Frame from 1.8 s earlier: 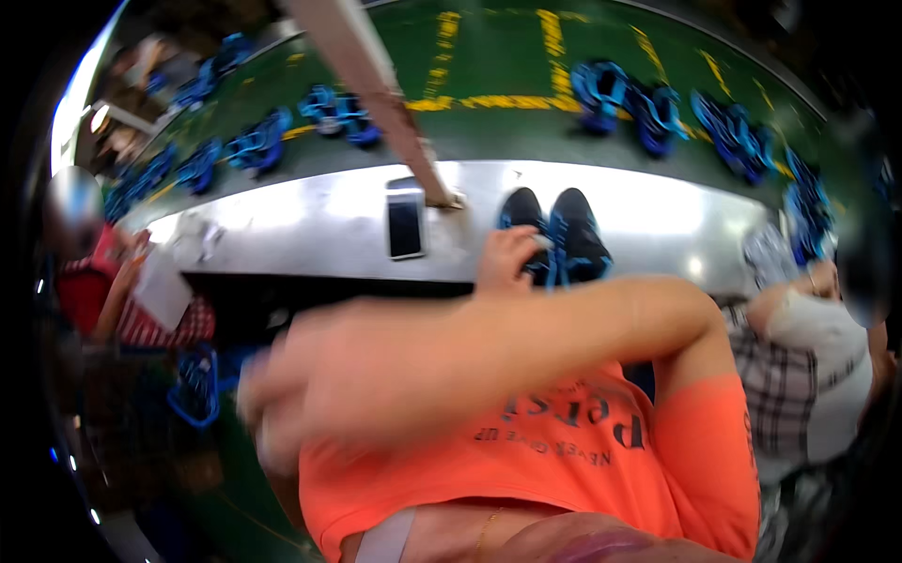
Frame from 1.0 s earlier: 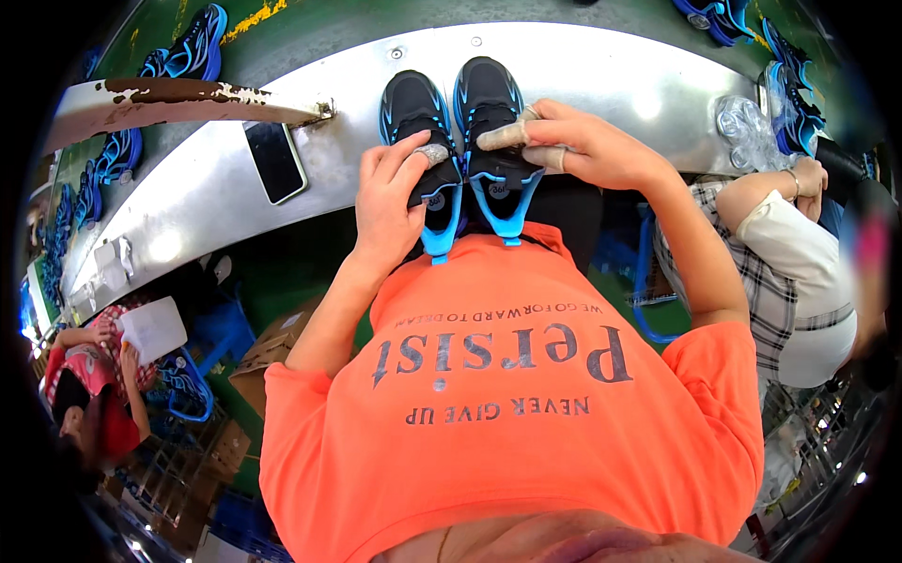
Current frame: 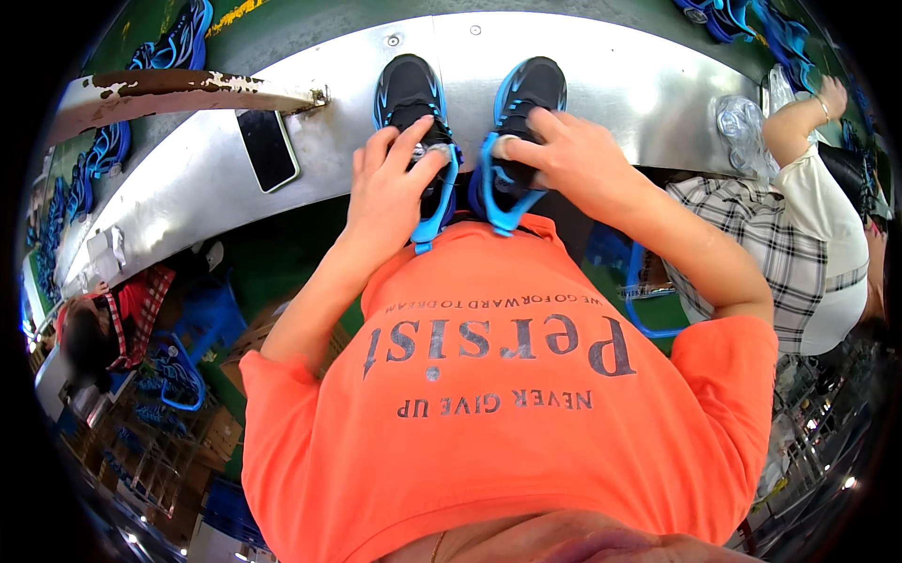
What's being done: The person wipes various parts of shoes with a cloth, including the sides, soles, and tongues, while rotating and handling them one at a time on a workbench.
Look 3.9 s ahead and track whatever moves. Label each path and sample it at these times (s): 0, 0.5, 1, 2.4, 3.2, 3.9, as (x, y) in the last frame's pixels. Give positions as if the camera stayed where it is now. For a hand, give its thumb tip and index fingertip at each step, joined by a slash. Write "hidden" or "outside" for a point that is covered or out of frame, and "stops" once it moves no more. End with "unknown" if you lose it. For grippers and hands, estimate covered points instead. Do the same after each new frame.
black and blue sneaker (left foot): (417, 138) (418, 138) (423, 139) (382, 139) stops
black and blue sneaker (right foot): (519, 138) (489, 131) (494, 128) (476, 113) (458, 124) (468, 127)
left hand: (408, 185)/(437, 155) (418, 151)/(422, 131) (441, 168)/(434, 136) (470, 183)/(491, 172) (468, 194)/(484, 185) (483, 190)/(498, 186)
right hand: (541, 171)/(508, 149) (533, 169)/(495, 152) (516, 148)/(497, 120) (497, 150)/(471, 121) (480, 162)/(460, 137) (483, 163)/(469, 140)

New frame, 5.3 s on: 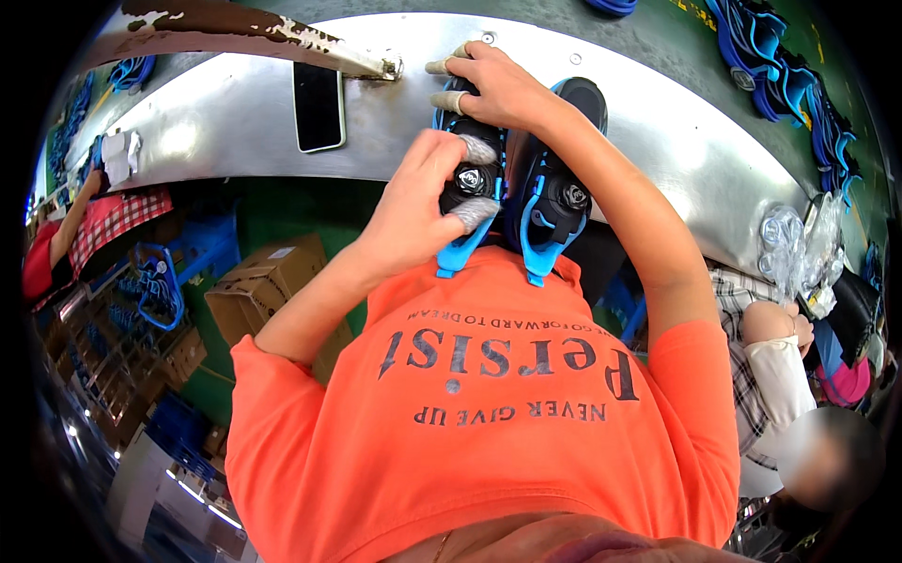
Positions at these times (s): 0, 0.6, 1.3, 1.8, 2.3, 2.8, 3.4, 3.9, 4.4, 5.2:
black and blue sneaker (left foot): (471, 162) (469, 165) (478, 168) (484, 186) (492, 192) (496, 199) (502, 212) (536, 171) (540, 172) (552, 174)
black and blue sneaker (right foot): (562, 176) (562, 176) (562, 176) (562, 176) (562, 176) (562, 176) (562, 176) (597, 189) (610, 187) (597, 211)
black and blue sneaker (right foot): (613, 6) (613, 6) (613, 6) (613, 6) (613, 6) (613, 6) (613, 6) (613, 6) outside outside
left hand: (478, 198)/(489, 154) (468, 214)/(491, 189) (464, 217)/(479, 214) (465, 215)/(487, 215) (482, 195)/(478, 174) (489, 221)/(488, 189) (481, 221)/(473, 205) (568, 268)/(571, 238) (577, 242)/(572, 225) (568, 247)/(572, 225)
right hand: (444, 97)/(433, 66) (439, 99)/(427, 69) (490, 203)/(462, 185) (493, 211)/(490, 181) (492, 222)/(498, 159) (501, 225)/(505, 176) (514, 222)/(502, 196) (564, 23)/outside outside outside

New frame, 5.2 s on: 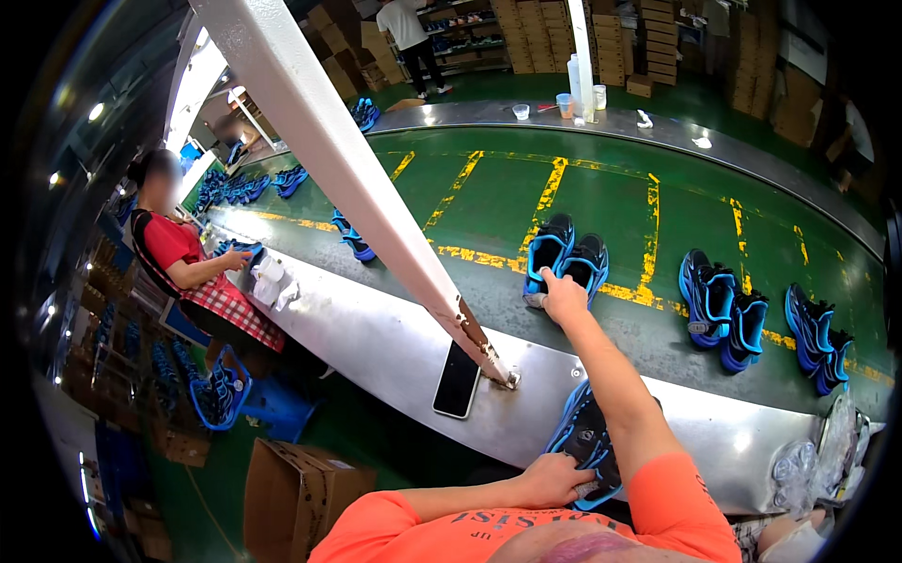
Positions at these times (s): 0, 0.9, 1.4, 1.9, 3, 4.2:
black and blue sneaker (left foot): (578, 429) (560, 258) stops
black and blue sneaker (right foot): (609, 462) (604, 276) (598, 281) stops
black and blue sneaker (left foot): (547, 258) (686, 296) (585, 424) (575, 459) (587, 457) (594, 459)
black and blue sneaker (right foot): (584, 270) (712, 320) (629, 441) (622, 465) (632, 469) (648, 482)
left hand: (584, 492)/(589, 476) (594, 288)/(588, 278) (586, 452)/(606, 420) (567, 483)/(590, 473) (586, 515)/(590, 494) (604, 512)/(611, 489)
right hand: (539, 297)/(541, 270) (692, 336)/(703, 319) (576, 506)/(583, 480) (617, 492)/(621, 464) (616, 505)/(619, 486) (645, 521)/(639, 489)

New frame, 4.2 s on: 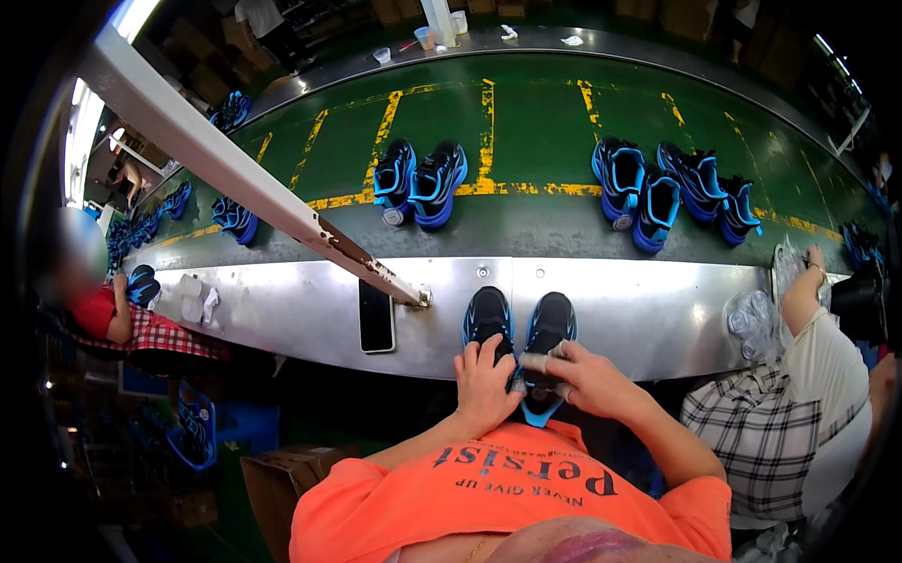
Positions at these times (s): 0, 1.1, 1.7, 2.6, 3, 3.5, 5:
black and blue sneaker (left foot): (488, 342) (502, 346) (513, 347) (529, 340) (543, 340) stops
black and blue sneaker (right foot): (547, 352) (562, 350) (569, 351) (585, 347) (592, 345) (605, 337) (598, 344)
left hand: (517, 390)/(511, 366) (497, 385)/(517, 361) (506, 386)/(530, 364) (563, 389)/(561, 353) (602, 383)/(600, 391) (617, 378)/(623, 380) (614, 388)/(616, 388)
right hand: (554, 390)/(528, 358) (567, 386)/(560, 352) (578, 392)/(562, 359) (586, 393)/(581, 355) (609, 371)/(592, 355) (627, 363)/(615, 346) (617, 374)/(613, 353)

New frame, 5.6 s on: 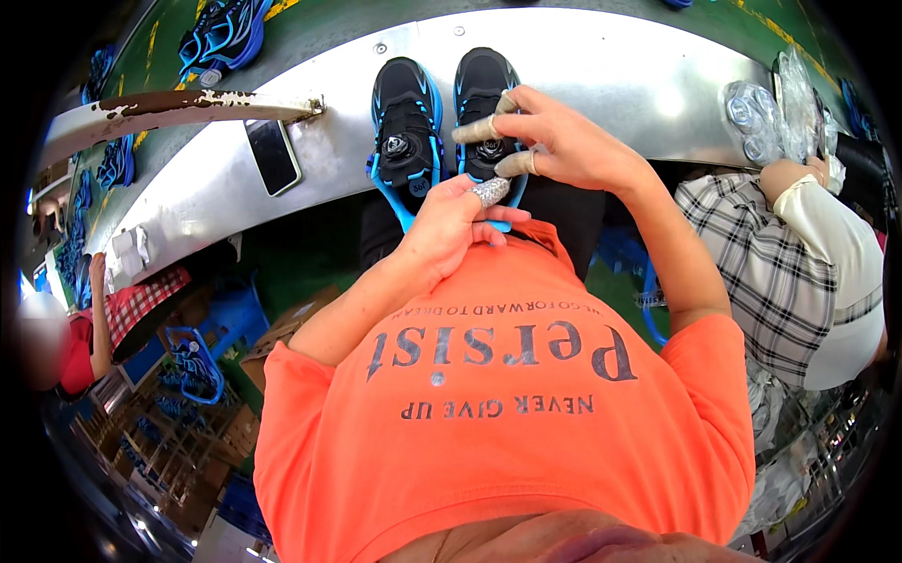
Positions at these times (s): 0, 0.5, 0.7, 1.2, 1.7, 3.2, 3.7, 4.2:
black and blue sneaker (left foot): (404, 135) (404, 135) (404, 135) (404, 135) (422, 160) stops
left hand: (495, 187)/(506, 183) (498, 181)/(507, 183) (498, 178)/(508, 181) (494, 191)/(510, 189) (425, 189)/(437, 160) (411, 168)/(402, 137) (410, 173)/(394, 138) (419, 185)/(417, 147)
right hand: (500, 163)/(478, 135) (500, 164)/(472, 134) (492, 163)/(479, 128) (489, 153)/(483, 129) (372, 106)/(369, 74) stops

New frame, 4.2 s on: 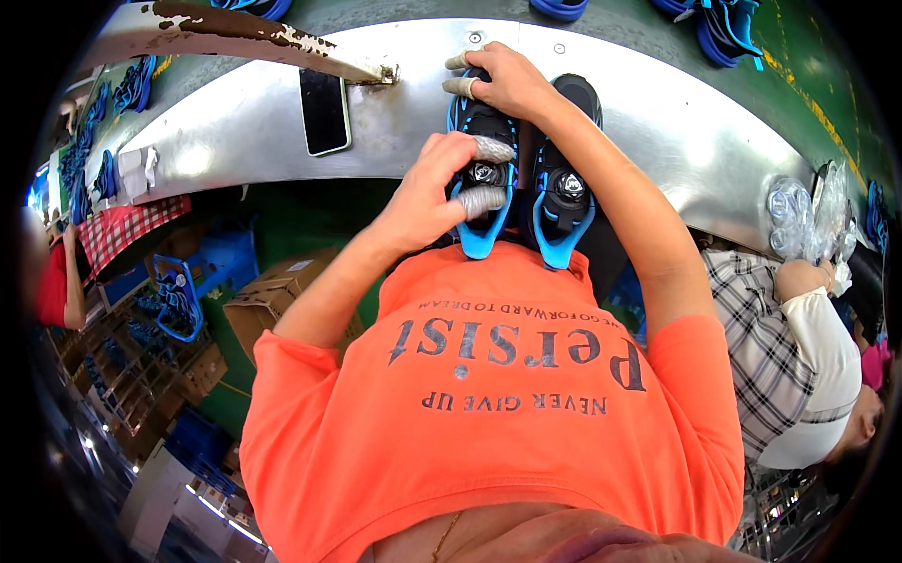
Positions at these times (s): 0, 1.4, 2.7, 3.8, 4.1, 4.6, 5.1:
black and blue sneaker (left foot): (483, 158) (464, 106) (496, 106) (496, 106) (496, 106) (491, 86) (495, 88)
black and blue sneaker (right foot): (567, 169) (540, 135) (565, 129) stops
black and blue sneaker (left foot): hidden hidden outside outside outside (648, 42) (645, 85)
black and blue sneaker (right foot): (560, 8) (560, 8) outside outside outside (706, 89) (718, 127)
left hand: (491, 196)/(498, 157) (494, 204)/(498, 176) (414, 146)/(424, 149) (444, 146)/(449, 147) (422, 172)/(427, 173) (534, 167)/(528, 111) (534, 183)/(524, 133)
right hand: (452, 84)/(452, 61) (578, 118)/(570, 89) outside outside outside (676, 91)/(686, 72) (649, 161)/(665, 139)

